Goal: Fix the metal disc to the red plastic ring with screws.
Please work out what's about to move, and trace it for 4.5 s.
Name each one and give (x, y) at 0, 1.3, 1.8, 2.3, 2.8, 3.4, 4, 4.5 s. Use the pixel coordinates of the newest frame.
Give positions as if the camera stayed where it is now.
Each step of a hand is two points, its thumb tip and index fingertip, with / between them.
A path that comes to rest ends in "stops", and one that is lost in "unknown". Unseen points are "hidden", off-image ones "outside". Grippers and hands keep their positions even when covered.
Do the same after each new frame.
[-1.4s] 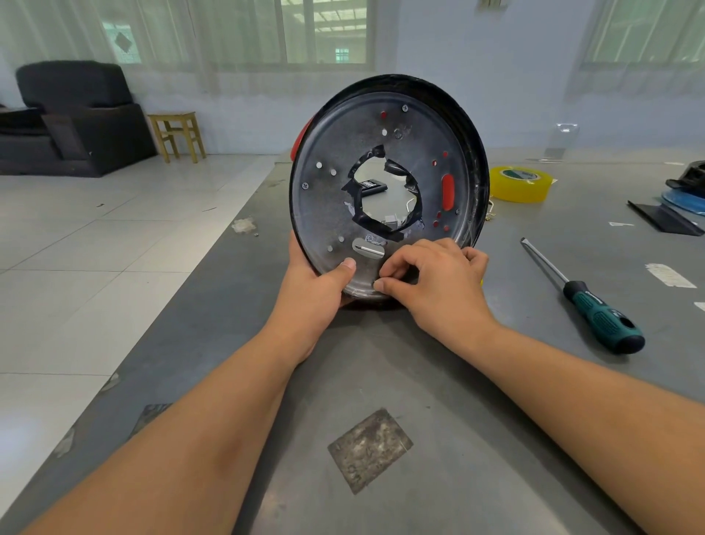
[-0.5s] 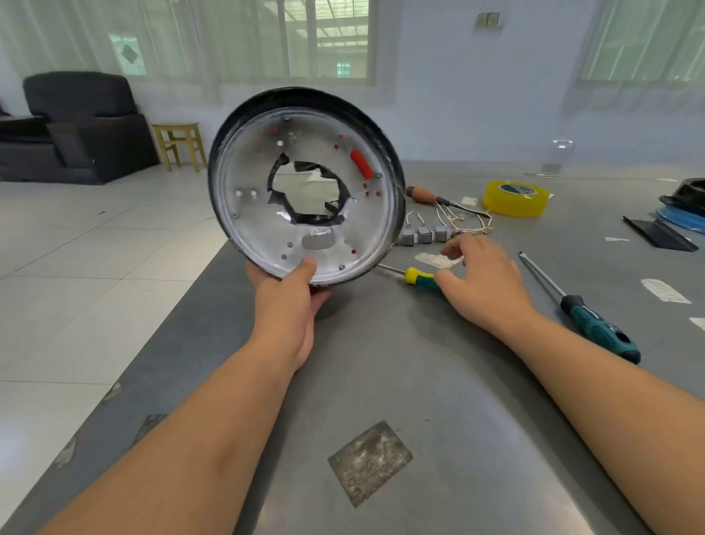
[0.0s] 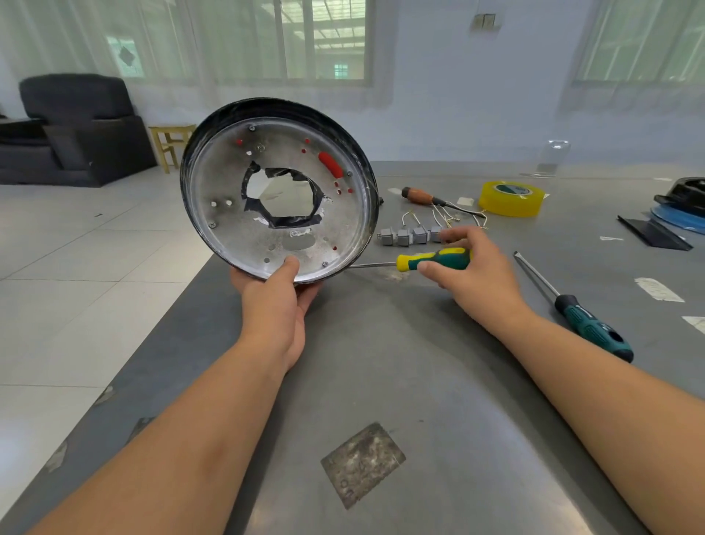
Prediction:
red plastic ring with metal disc: (280, 192) (303, 196) (302, 196) (304, 197) (292, 195) (292, 197) (311, 203) (318, 204)
yellow and green screwdriver: (419, 261) (425, 241) (425, 242) (423, 239) (407, 236) (393, 247) (407, 293) (405, 313)
left hand: (296, 261)/(264, 250) (307, 268)/(269, 248) (307, 267)/(269, 249) (307, 268)/(265, 246) (298, 267)/(253, 246) (295, 269)/(247, 241) (302, 267)/(249, 233) (302, 270)/(260, 243)
right hand: (418, 262)/(437, 237) (447, 219)/(466, 205) (448, 220)/(465, 206) (446, 218)/(466, 203) (422, 217)/(450, 194) (400, 238)/(427, 211) (420, 314)/(430, 288) (409, 303)/(422, 332)

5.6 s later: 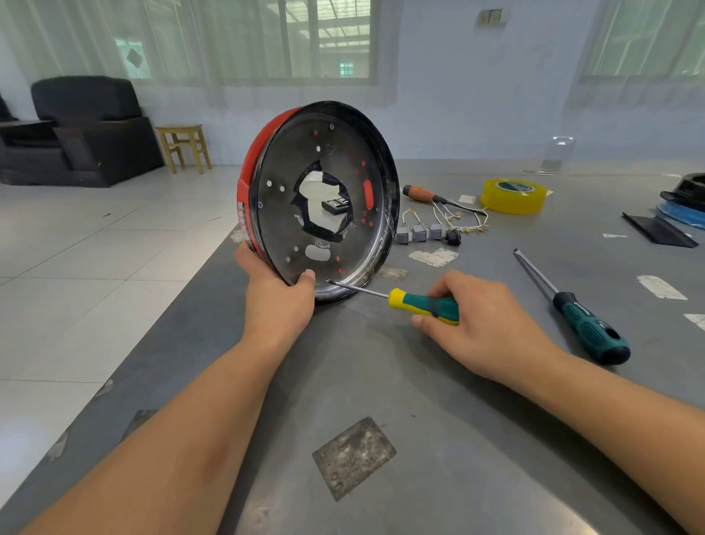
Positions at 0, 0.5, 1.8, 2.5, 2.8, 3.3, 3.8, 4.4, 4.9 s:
yellow and green screwdriver: (409, 301) (410, 304) (413, 298) (408, 294) (400, 283) (397, 282) (402, 289) (399, 284) (405, 284)
right hand: (412, 314)/(431, 304) (416, 317)/(427, 298) (413, 304)/(434, 296) (424, 310)/(415, 283) (436, 301)/(427, 266) (440, 301)/(421, 250) (445, 270)/(454, 305) (430, 277)/(438, 274) (434, 301)/(442, 273)

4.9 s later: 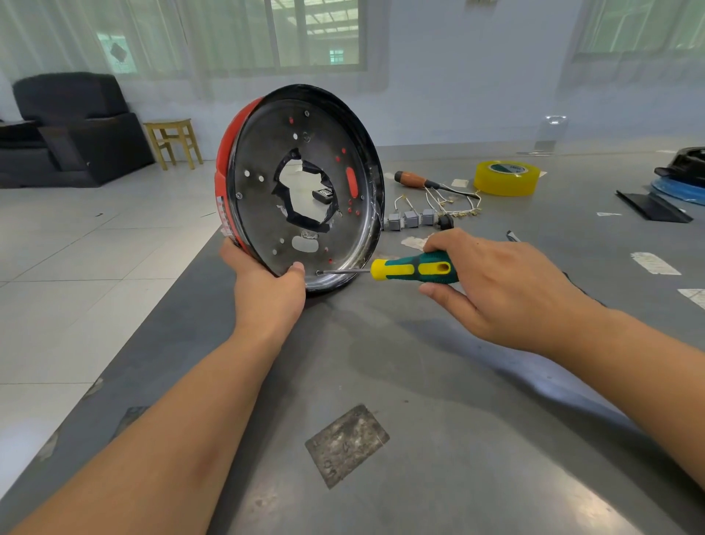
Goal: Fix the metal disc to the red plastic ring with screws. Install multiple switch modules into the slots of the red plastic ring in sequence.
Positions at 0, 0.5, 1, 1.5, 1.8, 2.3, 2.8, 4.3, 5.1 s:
red plastic ring with metal disc: (301, 189) (302, 189) (301, 189) (297, 190) (320, 191) (363, 182) (343, 258) (345, 269) (348, 257)
yellow and green screwdriver: (393, 269) (396, 269) (398, 269) (478, 236) (497, 267) (487, 275) (496, 280) stops
left hand: (290, 265)/(248, 237) (292, 265)/(250, 237) (292, 266)/(251, 237) (288, 263)/(242, 230) (306, 257)/(259, 217) (351, 245)/(298, 192) (341, 333)/(310, 250) (287, 238)/(299, 273) (314, 259)/(309, 277)
right hand: (423, 285)/(432, 256) (422, 259)/(447, 263) (423, 255)/(445, 262) (491, 234)/(520, 226) (508, 281)/(532, 276) (468, 274)/(489, 253) (397, 274)/(424, 217) (369, 294)/(391, 284) (362, 267)/(393, 278)

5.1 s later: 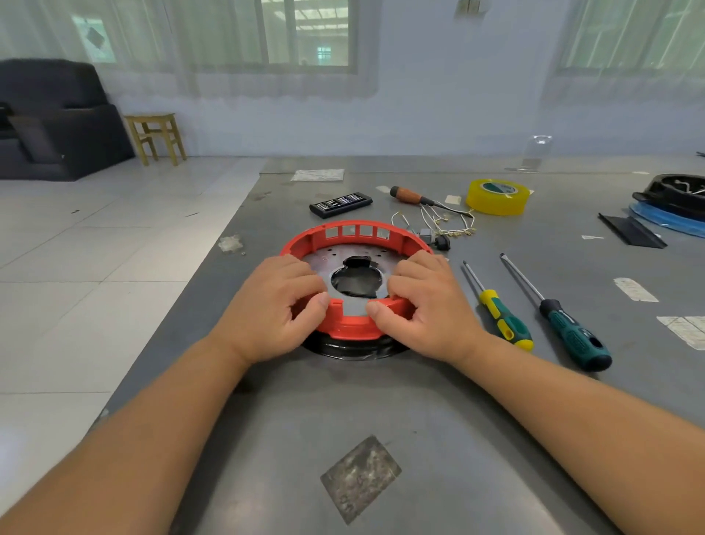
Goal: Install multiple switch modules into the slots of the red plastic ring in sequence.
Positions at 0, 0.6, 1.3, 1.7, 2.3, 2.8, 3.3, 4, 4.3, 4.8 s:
black power socket: (442, 243) (442, 243) (445, 246) (444, 223) (378, 274) (374, 282) (365, 286) stops
left hand: (324, 288)/(316, 304) (353, 279)/(349, 296) (358, 276)/(351, 292) (356, 284)/(354, 278) (367, 297)/(367, 265) (363, 292)/(365, 272) (351, 302)/(356, 271) (353, 305)/(358, 279) (353, 304)/(357, 281) (353, 301)/(357, 287)
right hand: (371, 297)/(399, 306) (459, 227)/(453, 236) (445, 254)/(444, 247) (439, 227)/(438, 222) (352, 272)/(371, 267) (396, 274)/(372, 264) (379, 284)/(371, 270) (376, 293)/(372, 278) stops

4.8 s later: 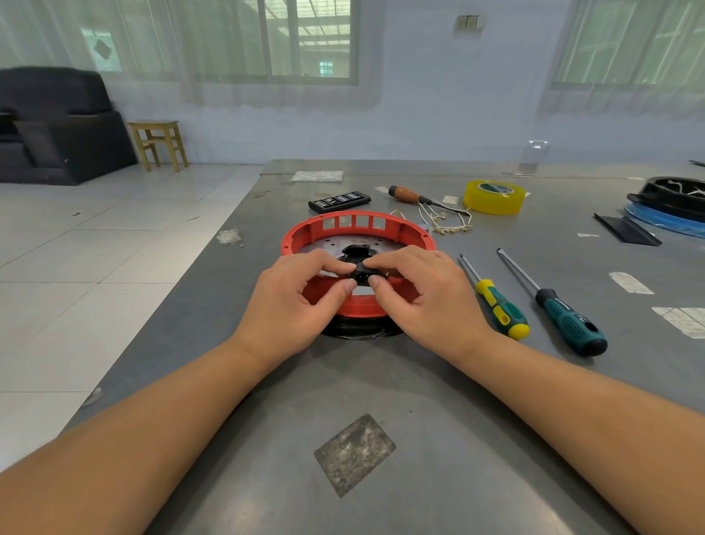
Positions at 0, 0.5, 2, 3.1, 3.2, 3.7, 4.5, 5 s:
red plastic ring with metal disc: (358, 271) (357, 273) (359, 272) (360, 272) (361, 271) (357, 274) (321, 284) (314, 272)
black power socket: (365, 274) (364, 275) (365, 283) (366, 288) (367, 287) hidden hidden (288, 225)
left hand: (350, 281)/(353, 268) (346, 276)/(350, 271) (358, 323)/(355, 277) (357, 317)/(355, 279) (357, 318)/(355, 279) (346, 276)/(343, 288) (272, 249)/(264, 291) (329, 282)/(315, 294)
right hand: (376, 276)/(369, 258) (376, 277)/(369, 258) (375, 318)/(375, 271) (375, 314)/(372, 274) (373, 319)/(371, 267) (347, 329)/(371, 268) (367, 309)/(373, 263) (363, 299)/(365, 247)

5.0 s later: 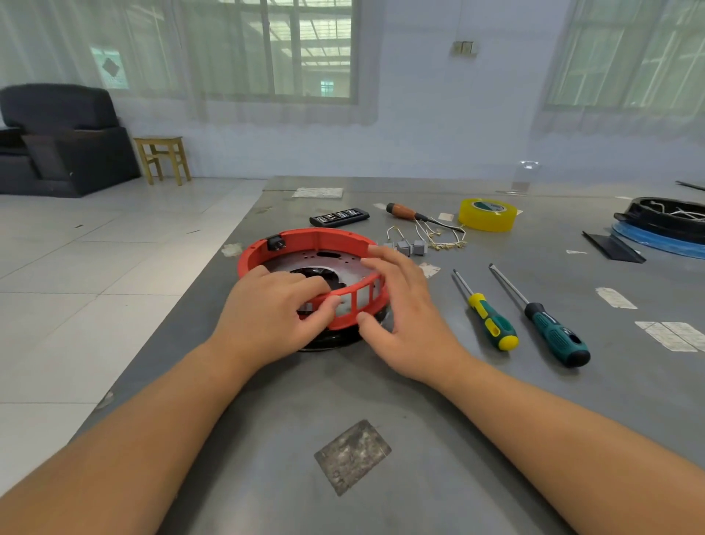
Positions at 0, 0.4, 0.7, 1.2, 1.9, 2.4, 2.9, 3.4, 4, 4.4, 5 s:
red plastic ring with metal disc: (315, 285) (278, 274) (278, 273) (280, 273) (325, 281) stops
gray switch module: (373, 249) (373, 249) (365, 251) (368, 262) (371, 299) (364, 302) (359, 300) (362, 305) (360, 300) stops
left hand: (330, 294)/(316, 306) (298, 279)/(293, 292) (299, 278)/(296, 290) (300, 277)/(299, 286) (340, 302)/(348, 278) (357, 312)/(351, 284) (343, 309)/(347, 283) (338, 307)/(342, 281) (349, 307)/(343, 288) (352, 305)/(345, 286) (348, 298)/(343, 286)
right hand: (361, 311)/(363, 262) (379, 285)/(380, 261) (373, 256)/(369, 234) (369, 271)/(368, 248) (358, 315)/(369, 284) (355, 317)/(370, 284) (364, 315)/(369, 289) (365, 318)/(372, 299) (359, 309)/(368, 293) (359, 308)/(370, 293) (354, 308)/(367, 285)

